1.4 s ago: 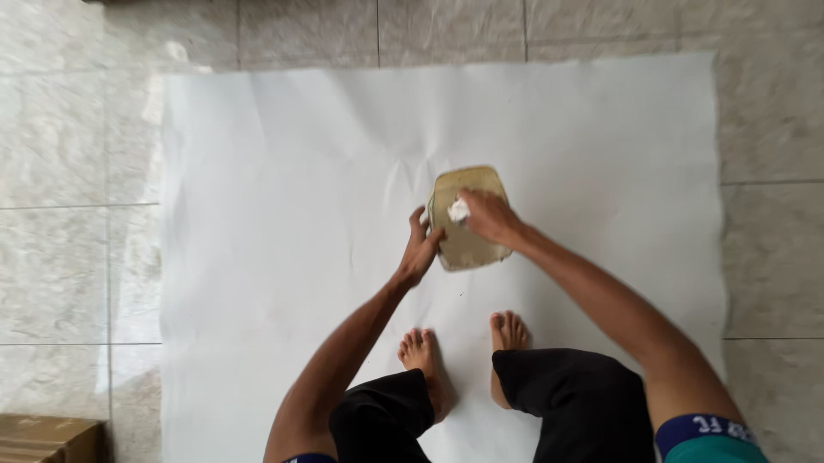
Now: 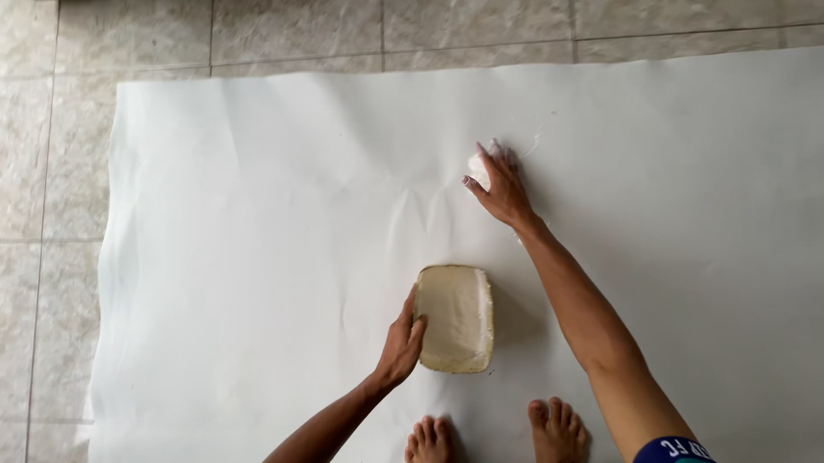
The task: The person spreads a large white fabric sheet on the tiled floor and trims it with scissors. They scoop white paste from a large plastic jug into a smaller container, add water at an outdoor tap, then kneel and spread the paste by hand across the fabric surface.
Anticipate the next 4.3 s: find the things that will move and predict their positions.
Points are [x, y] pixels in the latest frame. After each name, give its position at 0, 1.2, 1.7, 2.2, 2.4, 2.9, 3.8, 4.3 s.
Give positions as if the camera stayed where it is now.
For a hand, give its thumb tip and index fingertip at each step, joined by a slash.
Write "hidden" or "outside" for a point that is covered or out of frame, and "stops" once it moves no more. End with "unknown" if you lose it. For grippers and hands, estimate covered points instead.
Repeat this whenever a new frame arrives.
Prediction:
small white paste-soaked sponge: [480, 168] [486, 238] [463, 206] [357, 220] [414, 147] [266, 228] [142, 113] [109, 99]
left hand: [426, 315]/[415, 281] [370, 307]/[349, 276] [287, 202]/[264, 176] [253, 232]/[238, 207] [219, 241]/[195, 222] [215, 244]/[188, 229] [138, 223]/[125, 200] [131, 223]/[116, 196]
right hand: [461, 179]/[476, 139] [466, 243]/[471, 207] [442, 214]/[448, 208] [351, 236]/[354, 222] [400, 170]/[401, 142] [255, 239]/[253, 220] [129, 129]/[144, 110] [94, 107]/[102, 80]

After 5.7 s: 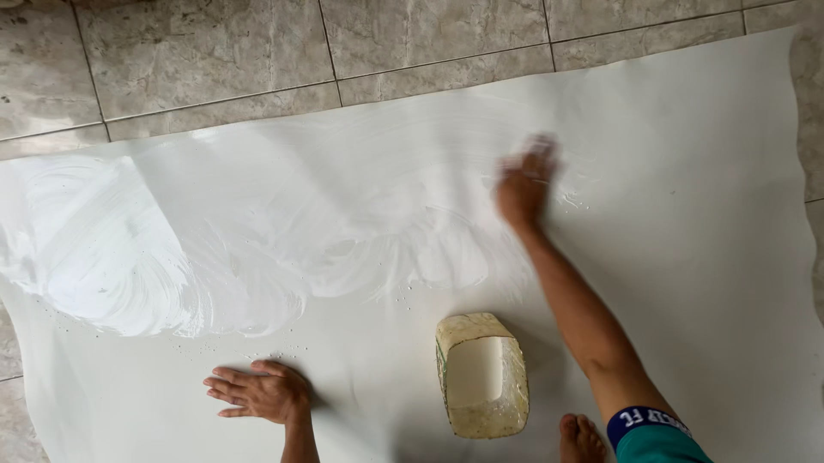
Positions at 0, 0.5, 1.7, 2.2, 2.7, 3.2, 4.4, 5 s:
yellowish cut plastic paste container: [482, 376] [482, 376] [482, 376] [482, 376] [482, 376] [482, 376] outside outside
small white paste-soaked sponge: [525, 157] [624, 251] [642, 193] [648, 117] [532, 175] [481, 199] [387, 373] [299, 372]
left hand: [245, 352]/[198, 364] [330, 354]/[259, 361] [543, 268]/[516, 233] [542, 304]/[529, 257] [552, 311]/[529, 259] [546, 311]/[532, 270] outside outside
right hand: [494, 164]/[524, 134] [599, 242]/[638, 223] [615, 192]/[648, 166] [625, 111]/[653, 88] [533, 185]/[531, 154] [484, 211]/[477, 181] [393, 377]/[362, 356] [309, 389]/[284, 357]

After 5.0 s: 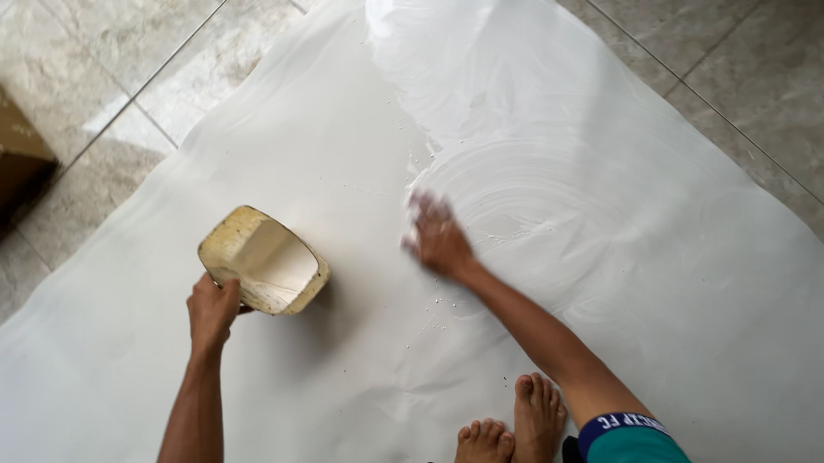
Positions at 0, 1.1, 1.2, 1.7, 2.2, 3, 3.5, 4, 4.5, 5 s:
yellowish cut plastic paste container: [264, 261] [273, 302] stops
small white paste-soaked sponge: [416, 221] [452, 77] [367, 91] [375, 44] outside [358, 32] [457, 136] [714, 230] [589, 268] [587, 350]
left hand: [234, 280]/[235, 277] [307, 143]/[268, 122] [291, 133]/[252, 123] [287, 147]/[256, 138] [292, 165]/[270, 154] [287, 167]/[266, 161] [280, 164]/[262, 163] [274, 151]/[256, 150] [287, 163]/[263, 154] [544, 367]/[561, 329]
right hand: [410, 236]/[419, 203] [429, 81]/[457, 66] [349, 106]/[371, 77] [353, 54]/[378, 40] outside [362, 28]/[369, 0] [466, 134]/[485, 106] [681, 210]/[728, 222] [566, 282]/[593, 266] [573, 368]/[600, 349]

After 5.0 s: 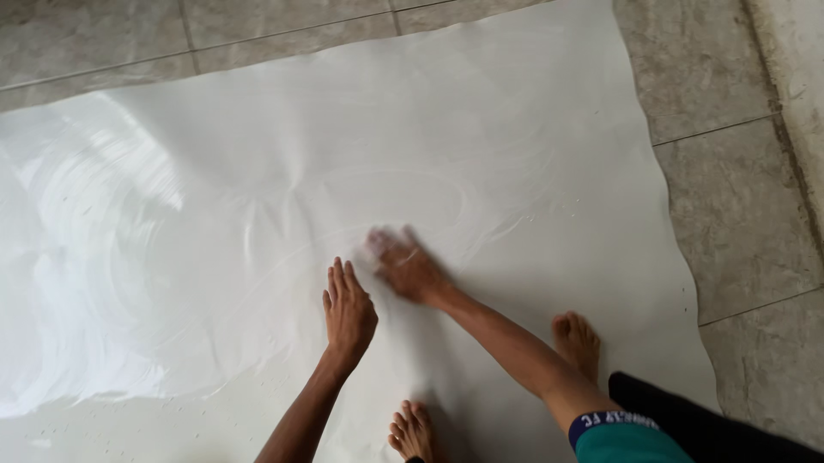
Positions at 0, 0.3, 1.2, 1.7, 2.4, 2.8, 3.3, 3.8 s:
small white paste-soaked sponge: [376, 252] [532, 178] [586, 71] [580, 104] [385, 324] [236, 428] [80, 412] outside
left hand: [367, 298]/[342, 266] [395, 324]/[361, 276] [384, 339]/[351, 299] [397, 308]/[361, 273] outside outside outside outside
right hand: [384, 273]/[381, 241] [512, 187]/[536, 161] [558, 65]/[584, 48] [585, 55]/[580, 64] [375, 341]/[344, 316] [246, 446]/[208, 420] [112, 428]/[79, 407] outside

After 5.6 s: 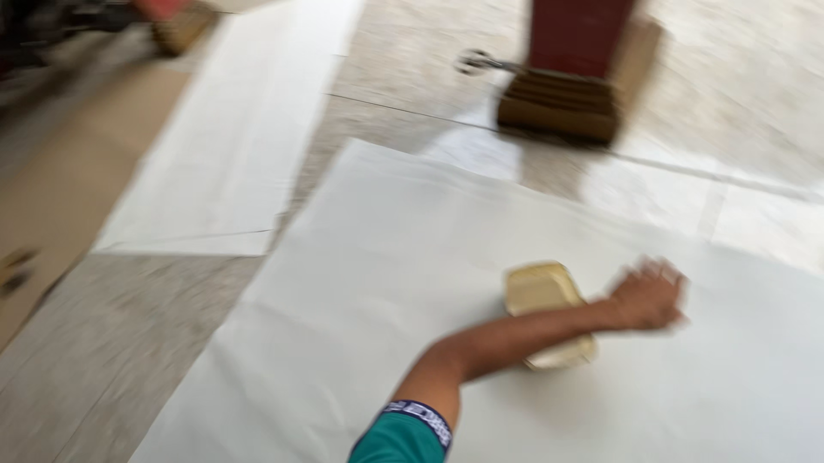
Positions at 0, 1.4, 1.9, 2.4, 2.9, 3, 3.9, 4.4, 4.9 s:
left hand: [693, 322]/[685, 275] [649, 354]/[678, 286] [645, 354]/[670, 280] [640, 353]/[665, 282] [641, 356]/[663, 282] [646, 358]/[668, 282] [648, 455]/[694, 430] outside outside
right hand: [761, 448]/[805, 438] [716, 324]/[750, 311] [699, 341]/[716, 323] outside outside outside outside outside outside

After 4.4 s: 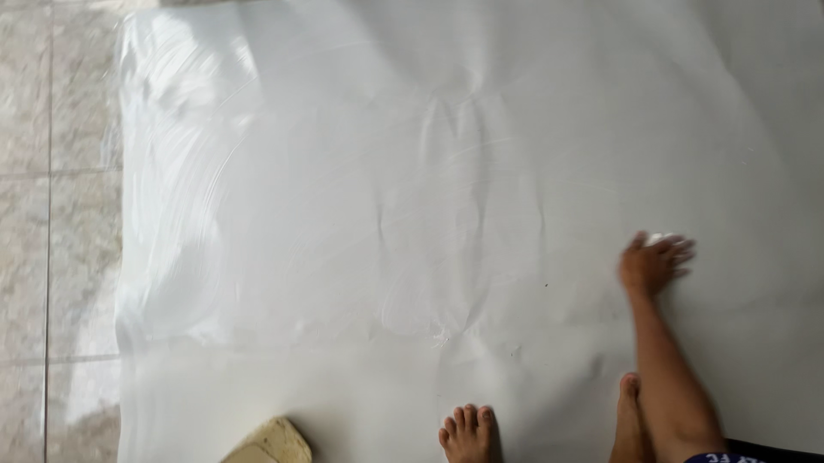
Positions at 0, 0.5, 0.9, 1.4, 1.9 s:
yellowish cut plastic paste container: [270, 445] [270, 445] [322, 375] [374, 304] [611, 311]
small white paste-soaked sponge: [659, 242] [436, 113] [736, 252] [534, 287] hidden
left hand: [484, 415]/[482, 407] [475, 404]/[471, 398] [474, 403]/[468, 390] [386, 355]/[381, 335] [563, 331]/[561, 298]
right hand: [624, 231]/[647, 229] [430, 131]/[443, 104] [712, 236]/[752, 239] [527, 294]/[523, 271] [577, 302]/[581, 295]

